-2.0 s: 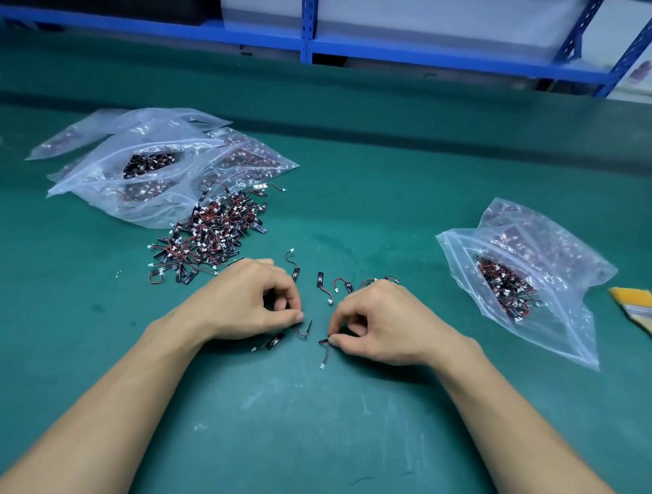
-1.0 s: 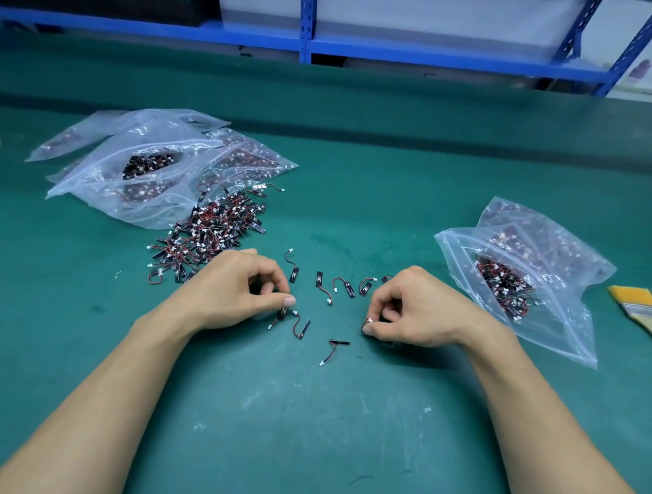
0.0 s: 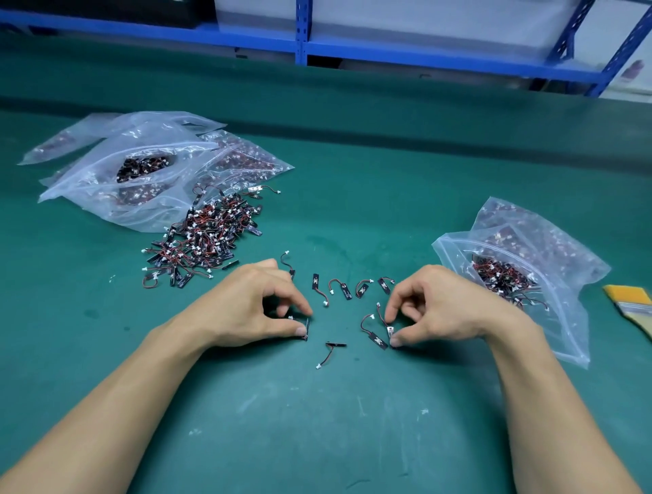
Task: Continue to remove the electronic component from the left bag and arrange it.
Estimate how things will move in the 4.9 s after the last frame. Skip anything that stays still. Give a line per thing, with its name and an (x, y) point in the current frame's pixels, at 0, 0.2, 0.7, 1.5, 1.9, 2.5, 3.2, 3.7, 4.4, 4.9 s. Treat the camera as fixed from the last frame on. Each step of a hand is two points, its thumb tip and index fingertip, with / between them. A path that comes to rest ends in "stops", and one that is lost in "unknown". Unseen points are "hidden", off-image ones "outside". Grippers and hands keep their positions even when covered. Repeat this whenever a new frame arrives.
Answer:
left hand: (309, 330)/(313, 316) (317, 330)/(318, 319) (319, 318)/(319, 311) (276, 272)/(298, 270) (263, 260)/(284, 251) (262, 262)/(286, 252) (261, 261)/(278, 244) stops
right hand: (387, 342)/(392, 324) (388, 341)/(392, 329) (397, 301)/(412, 309) (390, 274)/(389, 286) (394, 264)/(392, 275) stops

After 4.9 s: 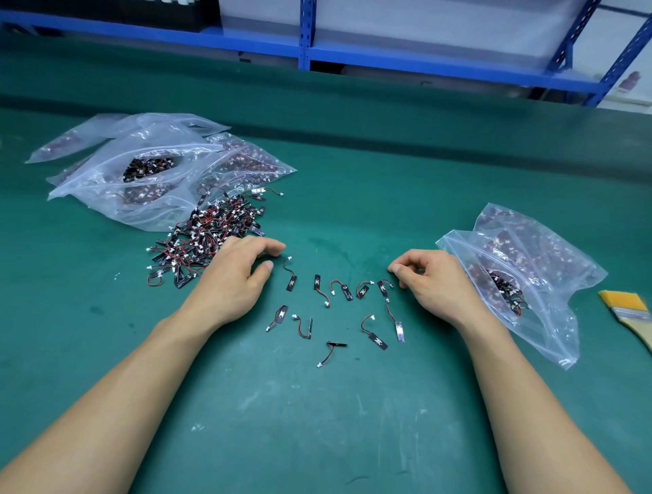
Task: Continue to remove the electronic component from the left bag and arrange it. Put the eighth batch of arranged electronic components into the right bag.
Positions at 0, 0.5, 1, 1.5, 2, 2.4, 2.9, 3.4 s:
bunch of wired components: (338, 310) (338, 310) (338, 310) (338, 310) (338, 310) (338, 310) (347, 306) (364, 294)
left hand: (267, 261)/(282, 247) (268, 261)/(282, 247) (268, 261)/(282, 246) (268, 261)/(282, 246) (268, 262)/(282, 247) (284, 259)/(285, 249) (350, 356)/(349, 265) (381, 303)/(380, 291)

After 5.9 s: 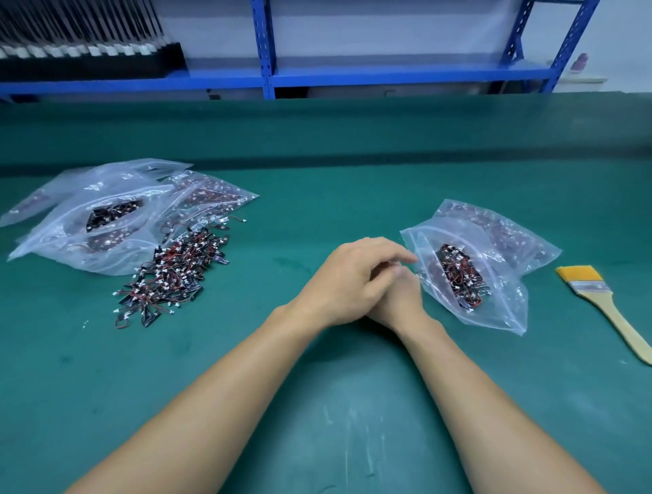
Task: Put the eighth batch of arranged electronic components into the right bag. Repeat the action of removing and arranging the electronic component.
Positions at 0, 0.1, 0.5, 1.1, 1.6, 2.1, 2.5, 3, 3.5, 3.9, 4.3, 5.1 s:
small black wired component: hidden hidden hidden hidden (293, 297) (306, 299) (306, 303) (290, 300) (304, 305) stops
small black wired component: hidden hidden hidden hidden (291, 286) (300, 289) (304, 290) (309, 292) (317, 297) (327, 289) stops
left hand: (390, 267)/(412, 260) (341, 262)/(355, 257) (276, 281)/(256, 254) (275, 289)/(256, 258) (277, 296)/(283, 274) (292, 307)/(301, 290) (302, 323)/(313, 293) (290, 311)/(296, 292) (297, 317)/(304, 291) (269, 292)/(262, 267) (268, 290)/(258, 262) (288, 298)/(300, 276)

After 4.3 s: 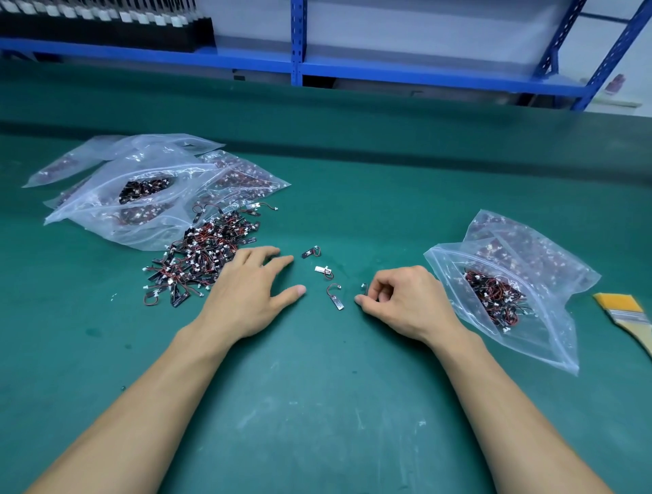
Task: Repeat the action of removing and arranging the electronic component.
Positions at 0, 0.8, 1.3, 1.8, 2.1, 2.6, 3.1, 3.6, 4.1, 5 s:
small black wired component: (323, 271) hidden hidden (318, 293) (314, 318) (314, 318) (314, 318) (314, 318) (314, 313) (316, 303)
small black wired component: (310, 252) (310, 252) (310, 252) (310, 252) (310, 252) (303, 256) (279, 294) stops
left hand: (302, 283)/(291, 253) (323, 295)/(336, 273) (328, 296)/(338, 271) (293, 286)/(321, 286) (291, 270)/(317, 256) (282, 268)/(301, 259) (257, 284)/(273, 286) (276, 292)/(277, 288) (330, 324)/(325, 306) (247, 225)/(260, 225)
right hand: (359, 297)/(378, 304) (358, 296)/(375, 302) (357, 295)/(376, 302) (358, 296)/(375, 303) (355, 295)/(375, 302) (356, 293)/(376, 302) (370, 286)/(377, 298) (366, 302)/(369, 300) (363, 291)/(369, 299) (363, 286)/(368, 295)

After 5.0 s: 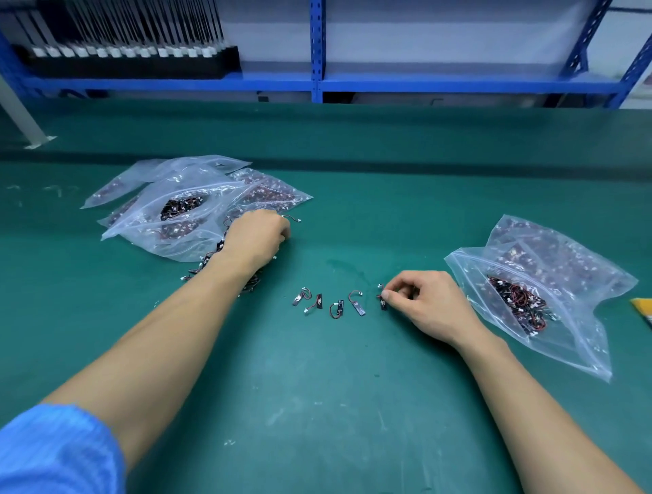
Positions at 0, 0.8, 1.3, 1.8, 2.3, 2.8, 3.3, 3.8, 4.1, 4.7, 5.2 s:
small black wired component: hidden hidden (312, 348) (326, 365) stops
small black wired component: hidden hidden (314, 339) (324, 357) (324, 357) (324, 357) (325, 344) (353, 336) stops
small black wired component: hidden hidden hidden (321, 314) (312, 329) (312, 329) (312, 329) (312, 329) (312, 329) (313, 332) (314, 335)
small black wired component: hidden hidden hidden (302, 337) (278, 348) (280, 341) stops
small black wired component: hidden (293, 269) (293, 269) (293, 269) (293, 269) (293, 269) (293, 269) (296, 264) (310, 260) (390, 340) (390, 340)
left hand: (273, 237)/(284, 236) (267, 216)/(271, 209) (320, 324)/(323, 319) (310, 319)/(313, 315) (297, 317)/(305, 303) (293, 318)/(298, 305) (301, 321)/(302, 310) (296, 262)/(296, 257) (304, 256)/(304, 254) (356, 301)/(367, 291) (321, 327)/(312, 323)
right hand: (384, 293)/(389, 301) (385, 292)/(388, 301) (385, 293)/(388, 301) (387, 290)/(390, 300) (388, 289)/(392, 299) (349, 313)/(358, 324) (330, 338)/(337, 346) (350, 301)/(374, 321) (374, 274)/(384, 302) (397, 256)/(397, 288) (328, 358)/(329, 356)

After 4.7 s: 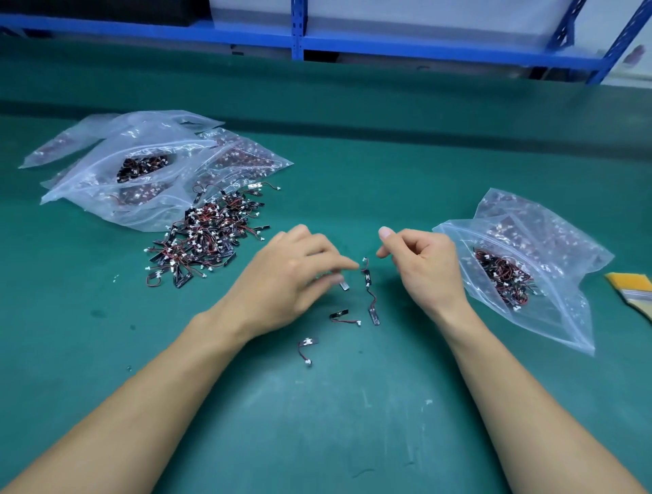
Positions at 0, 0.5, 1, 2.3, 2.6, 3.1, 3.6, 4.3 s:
small black wired component: (308, 342) (305, 343) (313, 330) (323, 322) (326, 322) (328, 321) stops
left hand: (341, 275)/(351, 265) (302, 303)/(292, 299) (308, 326)/(308, 316) (278, 306)/(261, 305) (281, 283)/(288, 269) (277, 285)/(286, 271) (279, 283)/(287, 271) (272, 276)/(286, 262)
right hand: (384, 228)/(383, 261) (309, 335)/(310, 333) (312, 327)/(331, 328) (321, 324)/(332, 315) (324, 323)/(325, 317) (317, 324)/(317, 314) (321, 304)/(324, 301) (374, 278)/(367, 274)

